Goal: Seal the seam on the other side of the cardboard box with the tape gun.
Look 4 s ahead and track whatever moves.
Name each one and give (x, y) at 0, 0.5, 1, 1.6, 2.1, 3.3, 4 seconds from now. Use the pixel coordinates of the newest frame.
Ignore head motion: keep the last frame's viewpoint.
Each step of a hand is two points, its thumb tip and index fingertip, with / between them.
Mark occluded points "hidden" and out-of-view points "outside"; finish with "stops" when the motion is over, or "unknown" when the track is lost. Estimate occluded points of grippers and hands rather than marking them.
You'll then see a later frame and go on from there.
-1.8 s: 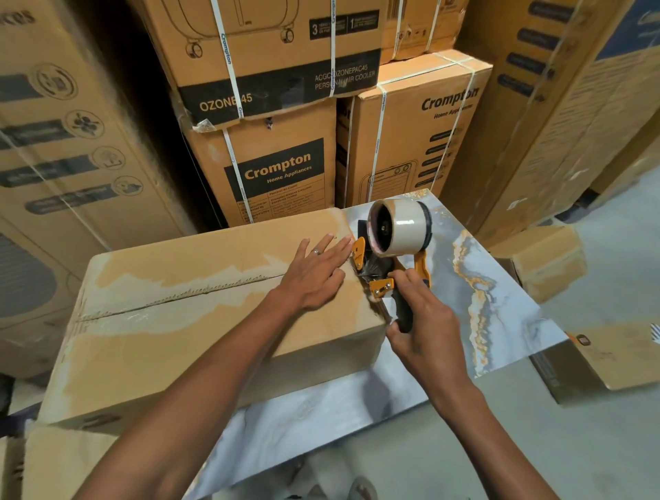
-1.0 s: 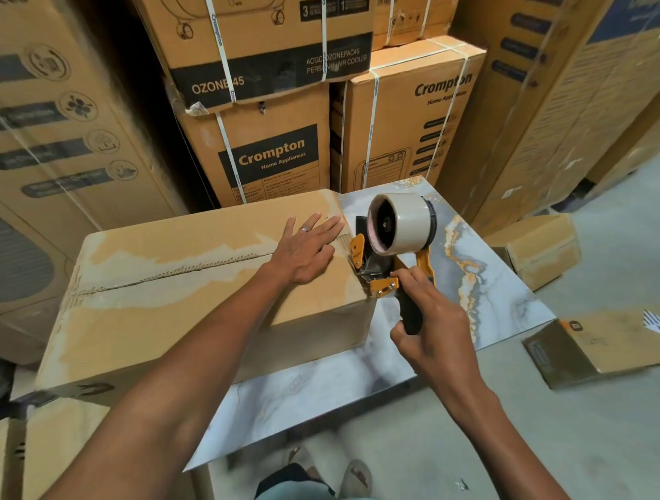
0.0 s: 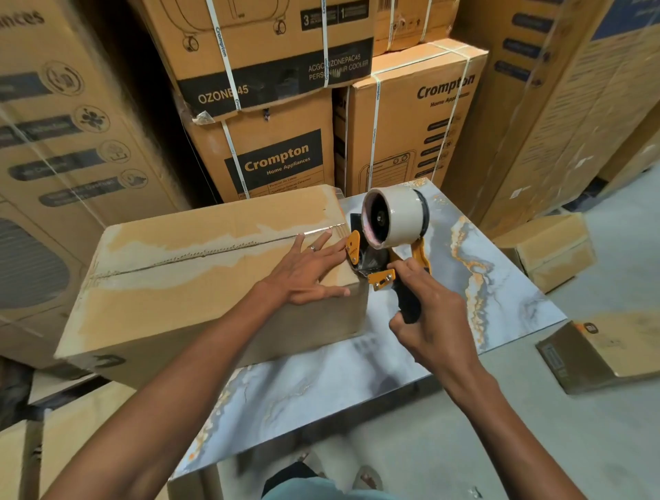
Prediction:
orange and black tape gun: (390, 254) (390, 259) (397, 282) (398, 290) (404, 287) (431, 305) (428, 285)
left hand: (351, 290)/(356, 245) (348, 287)/(349, 239) (348, 287)/(349, 238) (347, 288)/(361, 263) (346, 285)/(357, 262) (355, 290)/(357, 260) (350, 311)/(369, 275)
right hand: (402, 317)/(390, 268) (404, 323)/(389, 279) (419, 345)/(397, 294) (429, 345)/(405, 283) (437, 338)/(414, 276) (462, 354)/(439, 309) (429, 311)/(428, 290)

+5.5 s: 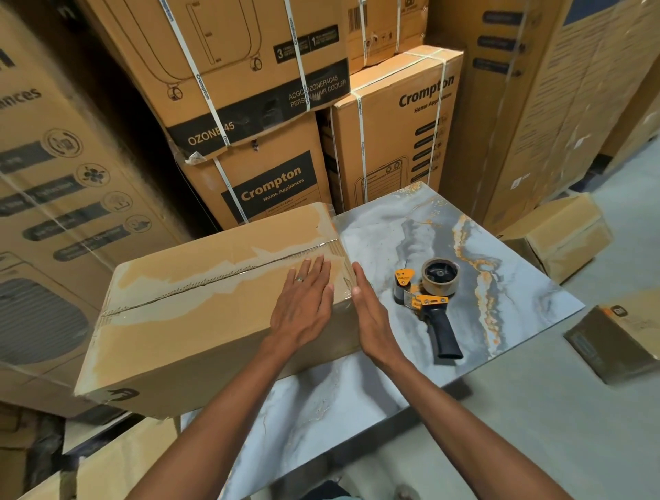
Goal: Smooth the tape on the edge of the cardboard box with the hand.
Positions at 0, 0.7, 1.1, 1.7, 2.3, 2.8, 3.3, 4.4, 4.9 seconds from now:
brown cardboard box with torn patches: (222, 304) (226, 297) (220, 299) (212, 301) (211, 300) (211, 303) (255, 280) (279, 272) (280, 272)
left hand: (331, 285)/(326, 259) (325, 286)/(327, 264) (321, 286)/(327, 267) (305, 277)/(302, 255) (306, 278)/(306, 255) (326, 319)/(305, 289) (282, 339)/(277, 294) (283, 323)/(276, 298) (283, 323)/(276, 300)
right hand: (353, 289)/(356, 266) (342, 319)/(355, 292) (332, 341)/(345, 290) (323, 274)/(336, 254) (324, 301)/(329, 279) (348, 277)/(312, 253) (347, 303)/(325, 284) (366, 302)/(368, 294) (352, 304)/(380, 272)

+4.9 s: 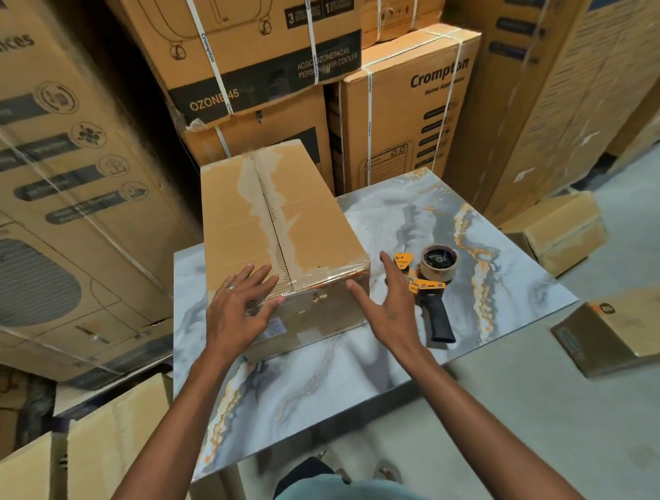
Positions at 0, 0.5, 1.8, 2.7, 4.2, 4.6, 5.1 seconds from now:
brown cardboard box with torn patches: (280, 245) (281, 245) (280, 244) (277, 247) (260, 265) (260, 264) (252, 274)
left hand: (281, 296)/(275, 274) (284, 296)/(277, 274) (282, 297)/(277, 277) (264, 287)/(256, 274) (258, 354)/(254, 291) (242, 345)/(230, 280) (212, 341)/(212, 281)
right hand: (351, 282)/(381, 252) (331, 278)/(378, 264) (312, 301)/(319, 274) (349, 241)/(345, 232) (311, 297)/(311, 260) (303, 288)/(292, 245) (307, 298)/(307, 243)

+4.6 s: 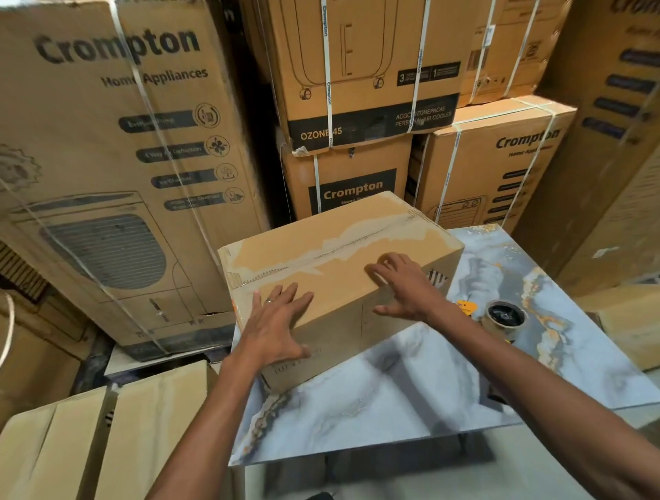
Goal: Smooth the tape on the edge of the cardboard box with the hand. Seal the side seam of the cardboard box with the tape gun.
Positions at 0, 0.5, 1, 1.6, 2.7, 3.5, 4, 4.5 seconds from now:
brown cardboard box with torn patches: (335, 278) (325, 286) (308, 291) (308, 287) (314, 282) (311, 280) (304, 276) (304, 276)
orange and black tape gun: (493, 328) (493, 328) (493, 328) (493, 328) (493, 333) (492, 315) (473, 242) (460, 202)
left hand: (310, 347)/(311, 285) (283, 337)/(294, 284) (322, 285)/(306, 258) (411, 265)/(409, 244) (441, 268)/(423, 265) (436, 249)/(437, 229) (451, 239)/(445, 213) (406, 218)/(401, 193)
right hand: (372, 309)/(369, 268) (374, 319)/(382, 269) (361, 291)/(368, 281) (414, 284)/(423, 271) (473, 362)/(497, 356) (480, 340)/(486, 329) (461, 270)/(468, 255) (451, 229)/(460, 211)

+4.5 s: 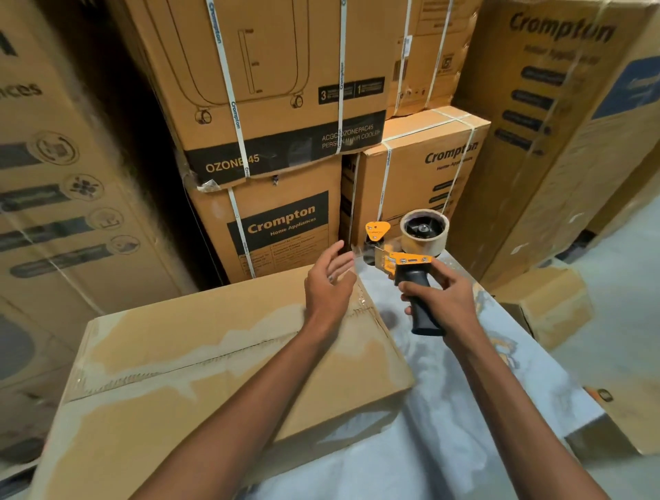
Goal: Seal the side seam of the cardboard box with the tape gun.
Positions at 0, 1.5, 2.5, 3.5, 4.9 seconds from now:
brown cardboard box with torn patches: (227, 381) (233, 370) (232, 370) (227, 380) (232, 390)
orange and black tape gun: (410, 260) (370, 237) (391, 279) (400, 303) (436, 352)
left hand: (349, 276)/(339, 244) (333, 262)/(321, 234) (334, 261)/(342, 240) (351, 302)/(358, 273) (375, 361)/(378, 323)
right hand: (402, 287)/(410, 263) (373, 279)/(374, 255) (398, 329)/(390, 292) (409, 356)/(404, 310) (446, 409)/(443, 361)

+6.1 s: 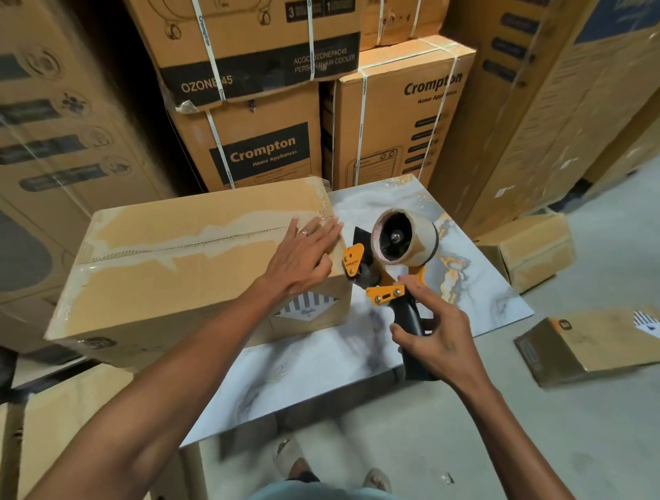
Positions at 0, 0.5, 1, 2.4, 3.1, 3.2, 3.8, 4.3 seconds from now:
left hand: (327, 257)/(338, 223) (344, 276)/(347, 236) (343, 275)/(352, 240) (340, 278)/(346, 266) (344, 269)/(357, 239) (345, 266)/(354, 230) (335, 281)/(344, 263) (342, 272)/(349, 259)
right hand: (394, 330)/(394, 280) (397, 325)/(394, 275) (421, 334)/(406, 277) (430, 317)/(411, 268) (434, 318)/(412, 264) (432, 324)/(409, 268) (431, 321)/(410, 269) (435, 311)/(409, 259)

